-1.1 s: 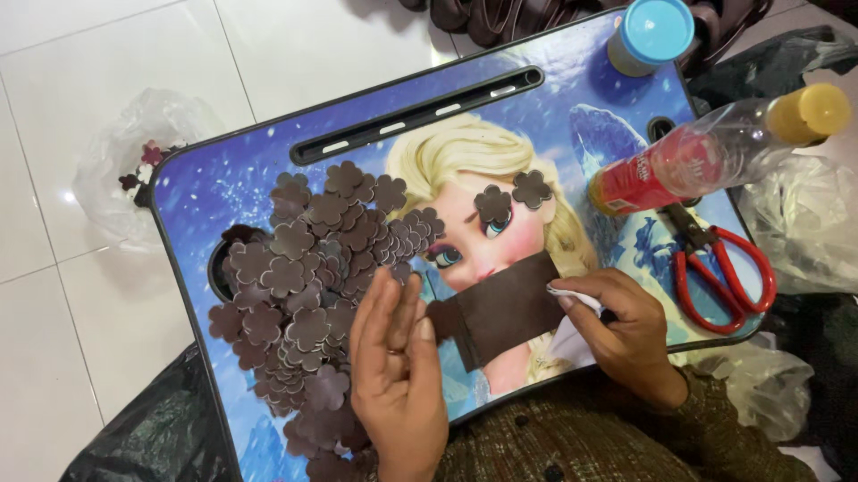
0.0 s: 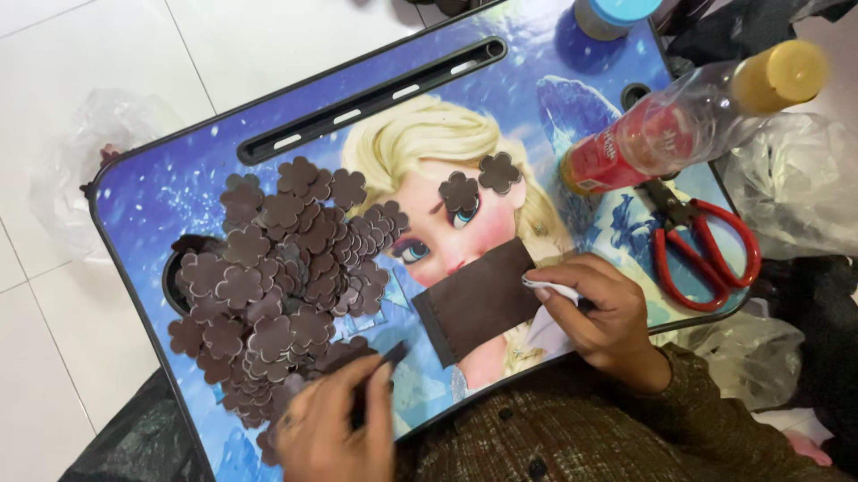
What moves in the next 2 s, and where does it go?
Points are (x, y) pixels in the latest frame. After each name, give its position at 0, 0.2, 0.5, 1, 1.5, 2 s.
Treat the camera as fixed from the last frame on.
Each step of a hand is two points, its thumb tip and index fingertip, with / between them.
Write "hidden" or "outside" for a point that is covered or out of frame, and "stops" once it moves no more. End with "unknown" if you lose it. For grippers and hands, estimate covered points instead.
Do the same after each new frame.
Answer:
small folded white cloth: (552, 288) (549, 290) (547, 286) (541, 287) (551, 286) (524, 307)
brown leather flower cutout: (391, 356) (346, 369) hidden hidden hidden hidden
brown leather flower cutout: (387, 218) (387, 218) (387, 218) (386, 217) (497, 295) (493, 298)
left hand: (382, 373)/(370, 362) (320, 373)/(298, 355) (333, 258)/(319, 231) (403, 227)/(380, 196) (493, 310)/(475, 270) (494, 317)/(488, 300)
right hand: (543, 291)/(536, 275) (541, 292)/(533, 276) (538, 288)/(530, 270) (532, 290)/(524, 272) (541, 286)/(535, 272) (530, 320)/(519, 290)

